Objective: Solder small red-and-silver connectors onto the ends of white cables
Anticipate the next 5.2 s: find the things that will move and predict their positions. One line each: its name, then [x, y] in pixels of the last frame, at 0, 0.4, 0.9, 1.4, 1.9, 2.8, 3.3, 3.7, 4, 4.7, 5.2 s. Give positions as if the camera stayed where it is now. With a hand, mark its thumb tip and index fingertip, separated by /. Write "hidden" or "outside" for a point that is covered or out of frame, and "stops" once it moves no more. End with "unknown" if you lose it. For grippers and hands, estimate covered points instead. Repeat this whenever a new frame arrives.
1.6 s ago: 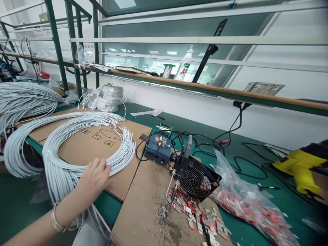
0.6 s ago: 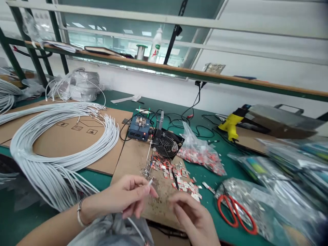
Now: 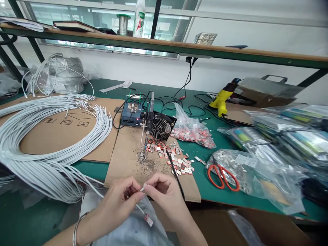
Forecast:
left hand: [143, 190]/[137, 198] [142, 191]/[138, 198] [141, 196]/[140, 204] [146, 203]/[134, 201] [139, 194]/[133, 198] [141, 192]/[140, 200] [138, 190]/[135, 199] [142, 191]/[139, 201] [142, 191]/[140, 199] [144, 192]/[140, 204] [142, 185]/[143, 193]
right hand: [142, 184]/[146, 189] [142, 186]/[138, 188] [146, 190]/[140, 194] [144, 195]/[142, 200] [141, 192]/[136, 197] [142, 188]/[146, 198] [156, 172]/[157, 176] [141, 183]/[143, 192] [154, 171]/[156, 183] [142, 191]/[143, 198] [154, 181]/[153, 181]

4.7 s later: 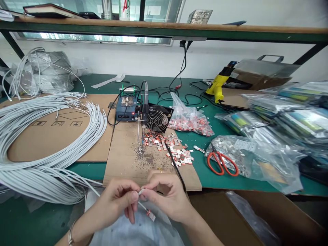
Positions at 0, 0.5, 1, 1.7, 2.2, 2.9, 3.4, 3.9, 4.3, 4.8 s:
white cable: [93, 189] [92, 189] [94, 188] [110, 181] [115, 169] stops
left hand: [143, 191]/[141, 203] [142, 183]/[144, 190] [146, 185]/[142, 191] [131, 159]/[126, 164] [140, 149]/[138, 151] [141, 149]/[143, 152] stops
right hand: [142, 190]/[143, 197] [154, 178]/[153, 178] [144, 180]/[144, 187] [162, 148]/[162, 147] [160, 151]/[162, 149] [145, 146]/[146, 148] stops

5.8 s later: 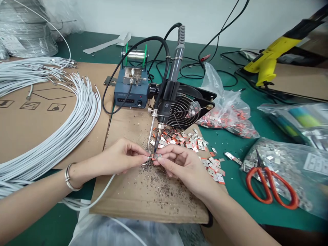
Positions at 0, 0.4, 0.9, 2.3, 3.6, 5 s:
left hand: [150, 159]/[151, 164] [150, 159]/[151, 163] [150, 159]/[151, 164] [150, 160]/[151, 166] [151, 166]/[148, 170] [148, 161]/[147, 168]

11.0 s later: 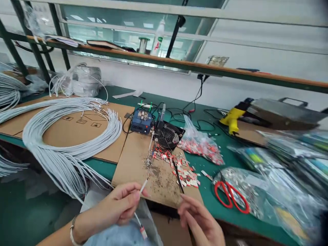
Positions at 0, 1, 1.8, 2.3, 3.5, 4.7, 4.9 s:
white cable: [77, 197] [83, 202] [78, 206] [86, 199] [122, 175] [119, 168] [119, 168]
left hand: [142, 190]/[147, 197] [148, 210]/[143, 218] [140, 202]/[136, 210] [143, 200]/[139, 210] [140, 164]/[131, 171] [151, 159]/[150, 161] [151, 159]/[151, 162]
right hand: [178, 208]/[174, 197] [149, 209]/[146, 209] [144, 202]/[146, 207] [150, 211]/[156, 182] [201, 179]/[203, 179] [154, 154]/[154, 158] [154, 155]/[154, 158]

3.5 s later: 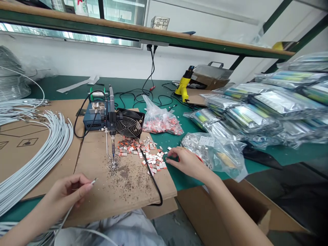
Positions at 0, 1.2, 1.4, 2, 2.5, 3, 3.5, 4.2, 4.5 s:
white cable: [66, 217] [68, 203] [68, 202] [66, 201] [67, 199] [67, 198] [68, 199] [62, 203] [62, 201]
left hand: [94, 185]/[87, 196] [112, 165]/[114, 166] [112, 165]/[115, 167] [112, 163]/[114, 167] [112, 162]/[113, 167] [112, 163]/[114, 168] [111, 164]/[114, 167] [111, 164]/[112, 168] [111, 164]/[113, 169]
right hand: [168, 159]/[169, 158] [113, 159]/[117, 161] [113, 160]/[118, 161] [112, 160]/[118, 162] [112, 159]/[117, 161] [114, 159]/[117, 161] [113, 160]/[116, 160] stops

